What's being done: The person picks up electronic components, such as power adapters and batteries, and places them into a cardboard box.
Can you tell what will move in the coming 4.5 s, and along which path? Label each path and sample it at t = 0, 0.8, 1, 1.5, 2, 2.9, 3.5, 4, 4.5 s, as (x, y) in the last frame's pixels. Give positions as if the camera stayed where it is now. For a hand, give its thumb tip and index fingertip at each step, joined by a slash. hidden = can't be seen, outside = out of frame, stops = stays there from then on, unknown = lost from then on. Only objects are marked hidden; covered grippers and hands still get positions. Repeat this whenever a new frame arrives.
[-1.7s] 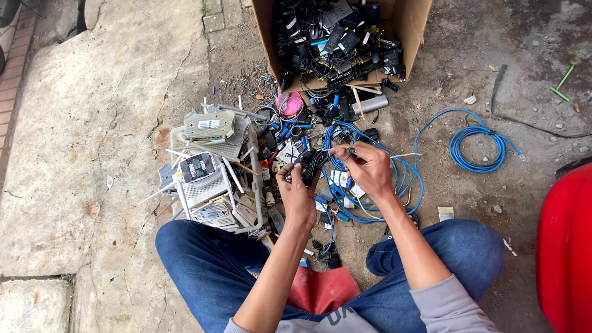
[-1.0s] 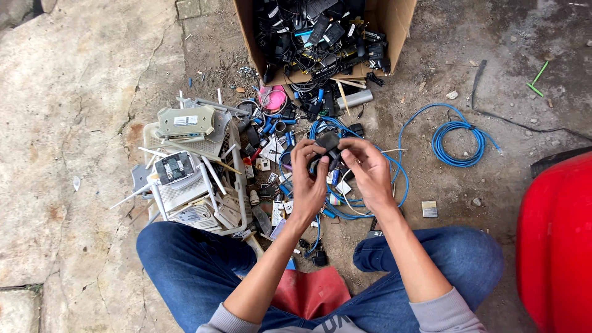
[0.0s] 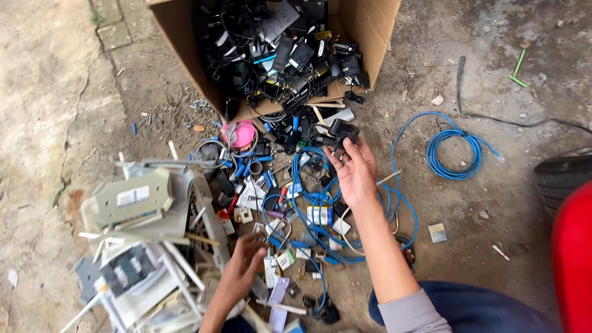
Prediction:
black power adapter with yellow-tied cord: (343, 160) (343, 160) (343, 160) (343, 160) (343, 160) (345, 179) (309, 270) (313, 303) outside
left hand: (263, 252)/(259, 237) (265, 280)/(263, 271) (266, 284)/(262, 270) (270, 292)/(267, 278) (267, 292)/(265, 275) (283, 272)/(284, 262) (292, 289)/(292, 267) (295, 319)/(285, 297) outside

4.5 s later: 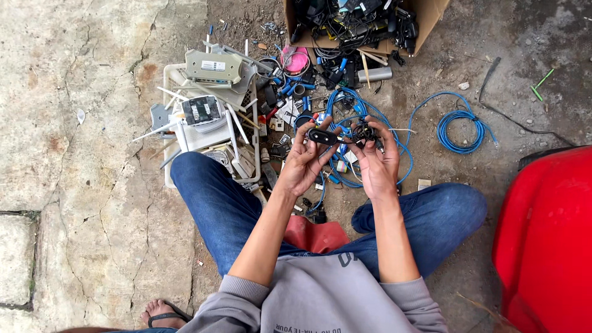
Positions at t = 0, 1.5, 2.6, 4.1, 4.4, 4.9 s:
black power adapter with yellow-tied cord: (328, 137) (330, 134) (294, 129) (353, 152) (325, 143) (335, 162)
left hand: (316, 142)/(313, 125) (317, 143)/(320, 115) (278, 139)/(282, 109) (337, 137)/(353, 147) (315, 135)/(317, 130) (331, 162)/(338, 154)
right hand: (371, 140)/(371, 125) (373, 142)/(373, 128) (334, 140)/(336, 124) (377, 150)/(378, 145) (369, 161)/(359, 146) (351, 167)/(346, 160)

